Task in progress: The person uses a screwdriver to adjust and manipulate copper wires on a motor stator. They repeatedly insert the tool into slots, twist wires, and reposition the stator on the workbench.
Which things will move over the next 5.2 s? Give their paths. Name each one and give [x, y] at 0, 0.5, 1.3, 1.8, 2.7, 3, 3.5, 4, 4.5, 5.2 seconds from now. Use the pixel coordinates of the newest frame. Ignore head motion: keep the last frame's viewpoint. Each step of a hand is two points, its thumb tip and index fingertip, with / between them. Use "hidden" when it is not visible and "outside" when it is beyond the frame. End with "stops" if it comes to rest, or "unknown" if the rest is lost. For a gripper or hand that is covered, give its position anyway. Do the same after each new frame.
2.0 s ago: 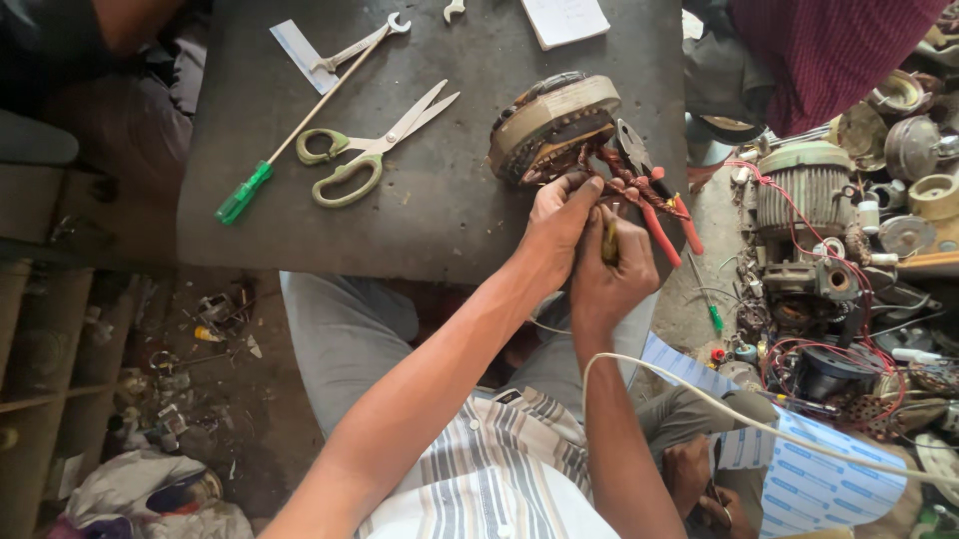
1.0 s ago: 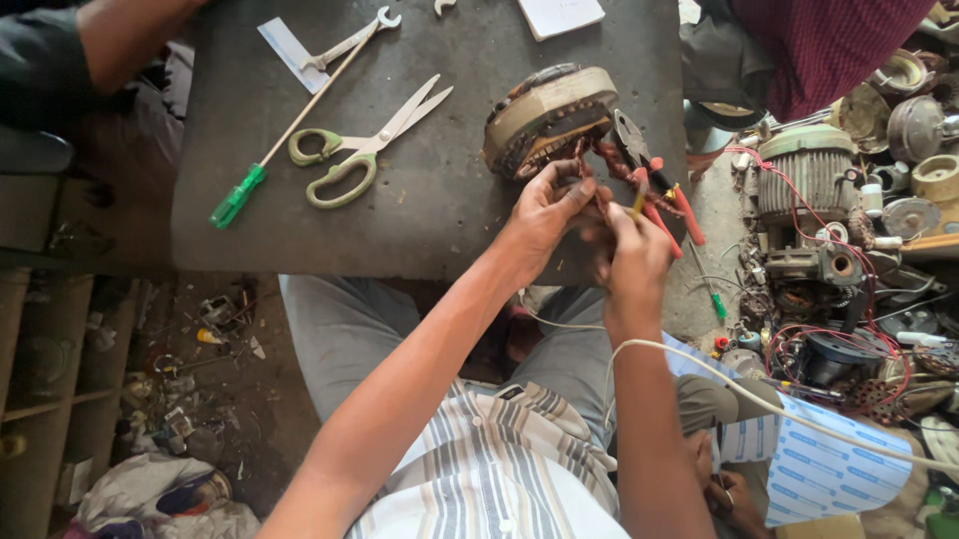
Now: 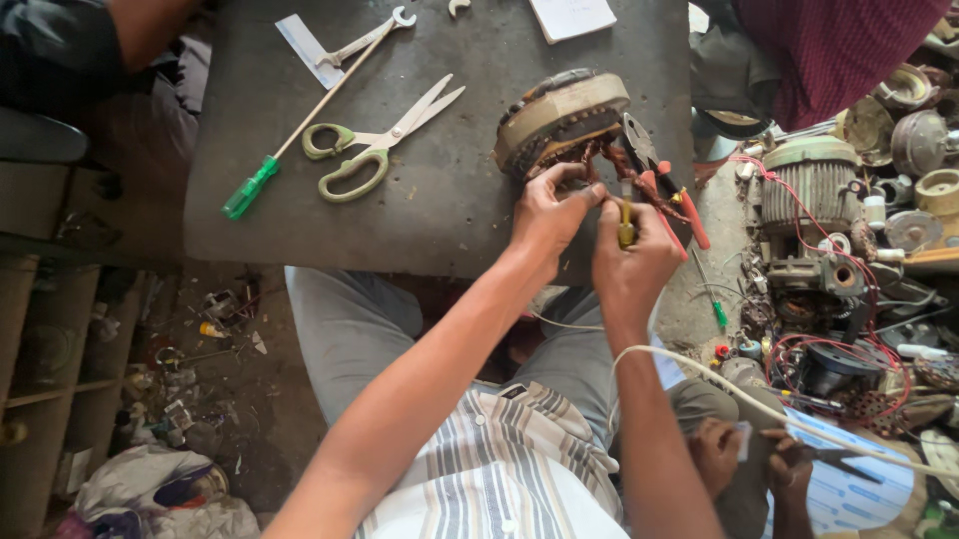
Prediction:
small yellow screwdriver: [625, 225] [650, 224] [623, 234] [574, 176] [575, 220] [574, 218] [570, 197] [566, 187] [570, 194] [571, 185]
left hand: [604, 188]/[594, 175] [597, 188]/[595, 174] [590, 214]/[587, 192] [517, 177]/[495, 111] [518, 179]/[494, 121] stops
right hand: [613, 201]/[619, 202] [628, 220]/[608, 214] [607, 224]/[611, 211] [566, 180]/[575, 156] [564, 213]/[575, 188] [566, 210]/[576, 189] [568, 204]/[573, 186] [573, 191]/[566, 177] [569, 205]/[570, 190] [578, 193]/[561, 179]

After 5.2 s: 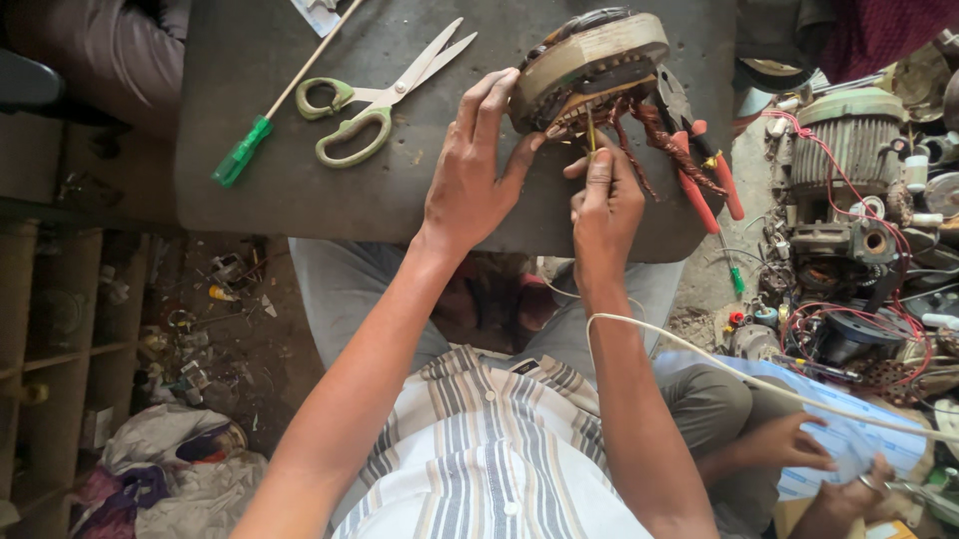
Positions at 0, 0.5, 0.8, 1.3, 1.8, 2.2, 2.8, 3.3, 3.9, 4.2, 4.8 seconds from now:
small yellow screwdriver: [593, 145] [604, 162] [567, 180] [583, 142] [632, 140] [670, 171] [691, 190] [635, 219] [638, 233] [649, 227] [638, 208]
left hand: [536, 141]/[509, 71] [533, 138]/[508, 70] [535, 142]/[510, 73] [535, 141]/[509, 73] [536, 145]/[509, 77] [538, 155]/[515, 103] [609, 152]/[620, 160] [628, 152]/[612, 143] [620, 169]/[613, 140] [622, 171]/[613, 146] [621, 172]/[610, 160]
right hand: [601, 154]/[583, 138] [622, 147]/[594, 139] [574, 190]/[570, 180] [571, 131]/[588, 109] [610, 128]/[618, 116] [663, 155]/[674, 150] [652, 174]/[652, 177] [633, 182]/[644, 176] [641, 195]/[623, 192] [622, 210]/[642, 186] [620, 192]/[635, 181]

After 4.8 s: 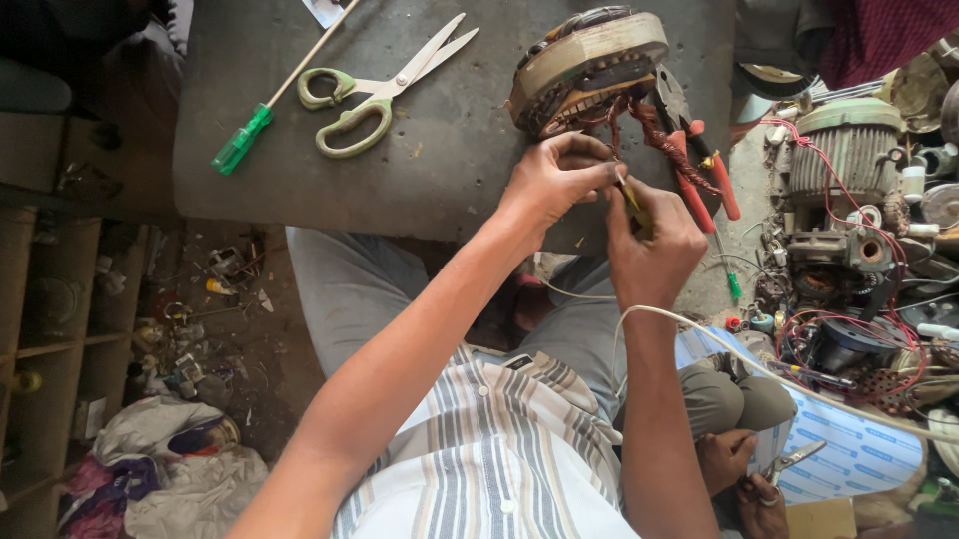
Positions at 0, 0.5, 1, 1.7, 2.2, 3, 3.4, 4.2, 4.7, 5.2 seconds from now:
motor stator with copper wires: [589, 70] [589, 70] [589, 70] [583, 69] [575, 66] [569, 66] [570, 65] [577, 75] [582, 78] [586, 73]
small yellow screwdriver: [634, 205] [647, 196] [628, 204] [639, 220] [637, 230] stops
left hand: [618, 170]/[607, 158] [619, 169]/[611, 156] [617, 166]/[608, 158] [597, 137]/[571, 107] [589, 103]/[560, 105] [578, 110]/[559, 94] [575, 101]/[554, 99] [580, 110]/[567, 95] [584, 134]/[574, 134] [591, 167]/[582, 158]
right hand: [616, 189]/[631, 178] [633, 180]/[621, 183] [617, 186]/[626, 182] [610, 197]/[615, 193] [616, 205]/[617, 199] stops

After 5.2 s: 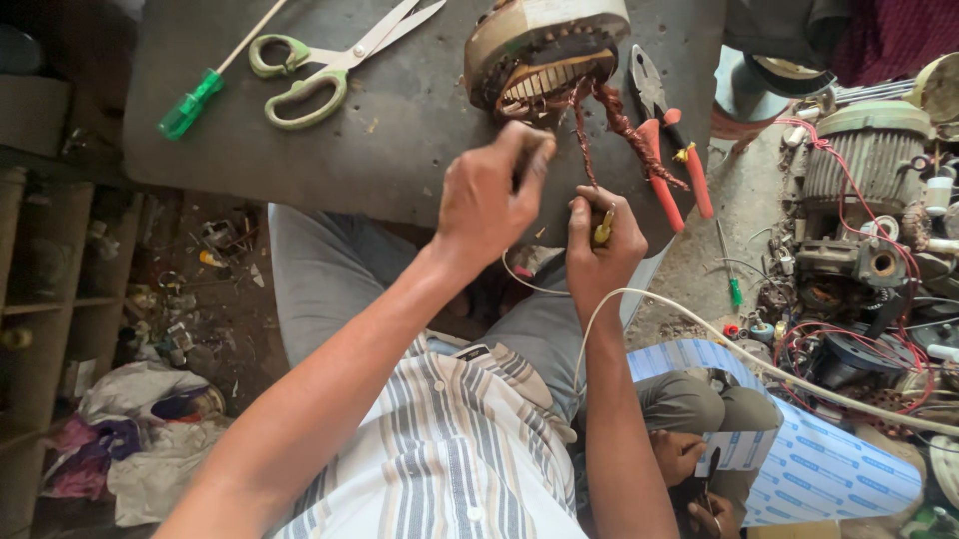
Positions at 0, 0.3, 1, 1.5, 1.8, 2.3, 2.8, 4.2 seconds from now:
left hand: [548, 150]/[540, 141] [533, 147]/[535, 137] [538, 120]/[537, 101] [535, 124]/[533, 104] [543, 113]/[532, 111] [542, 115]/[538, 115] [539, 110]/[529, 98] [543, 130]/[540, 92]

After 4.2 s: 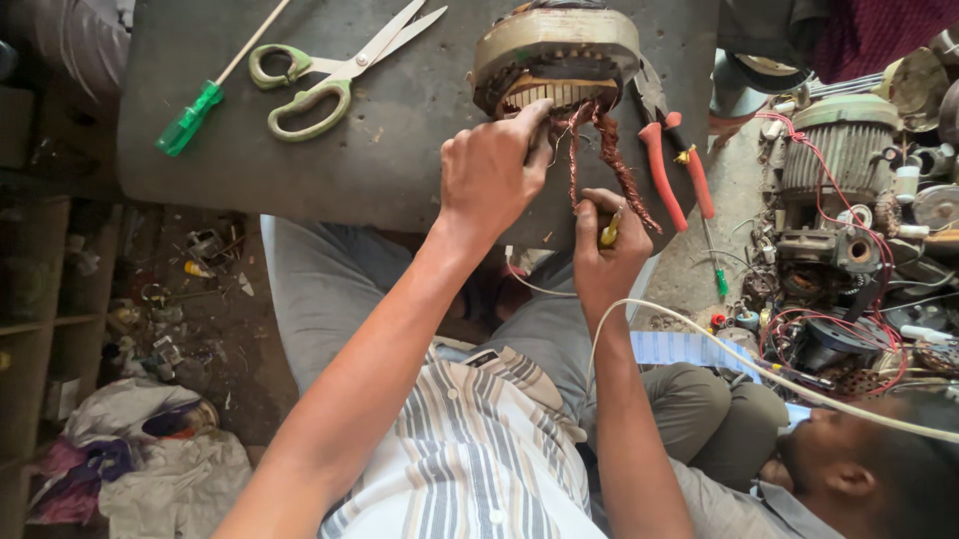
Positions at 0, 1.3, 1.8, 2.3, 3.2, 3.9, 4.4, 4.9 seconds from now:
motor stator with copper wires: [556, 57] [557, 57] [558, 57] [573, 58] [584, 49] [582, 56] [563, 63] [566, 74]
small yellow screwdriver: [610, 231] [610, 232] [573, 254] [567, 247] [564, 150] [573, 138] [564, 213] [582, 188]
left hand: [549, 136]/[545, 98] [540, 127]/[537, 115] [494, 115]/[483, 73] [609, 95]/outside [595, 44]/[602, 4] [596, 53]/[605, 17] [589, 55]/outside [520, 98]/[515, 39]
right hand: [587, 205]/[590, 195] [587, 205]/[588, 195] [560, 235]/[565, 229] [546, 216]/[553, 211] [582, 150]/[596, 99] [580, 140]/[580, 106] [562, 194]/[559, 180] [569, 186]/[579, 158]

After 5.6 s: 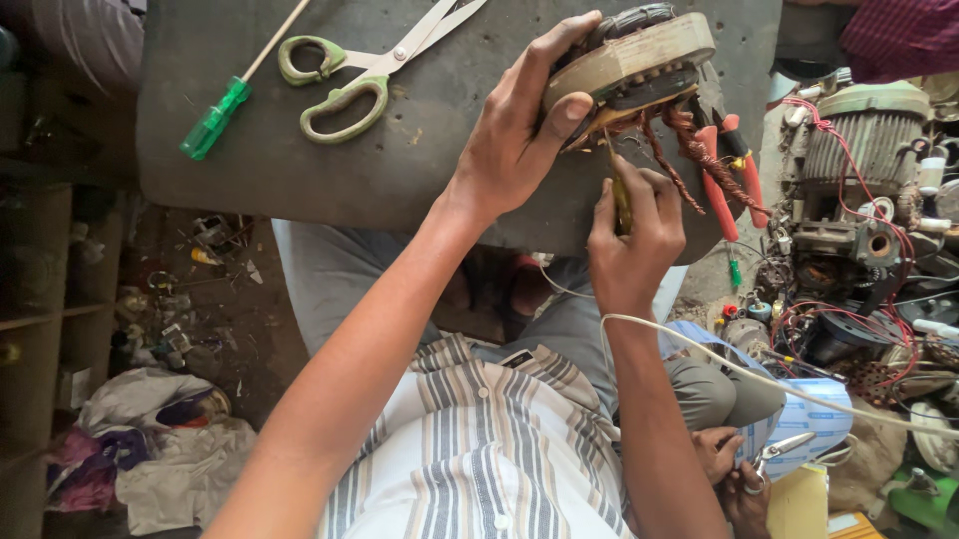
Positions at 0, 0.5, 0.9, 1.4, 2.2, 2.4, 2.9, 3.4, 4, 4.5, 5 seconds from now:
small yellow screwdriver: [619, 190] [619, 188] [619, 185] [617, 148] [622, 189] [606, 184] [611, 154] [618, 191] [632, 169] [610, 151] [605, 140]
right hand: [610, 188]/[621, 156] [609, 189]/[621, 158] [610, 182]/[622, 149] [612, 160]/[618, 140] [639, 169]/[623, 149] [603, 189]/[615, 164] [606, 150]/[610, 117] [604, 186]/[618, 158] [617, 158]/[620, 145] [604, 171]/[614, 142] [605, 162]/[606, 137]

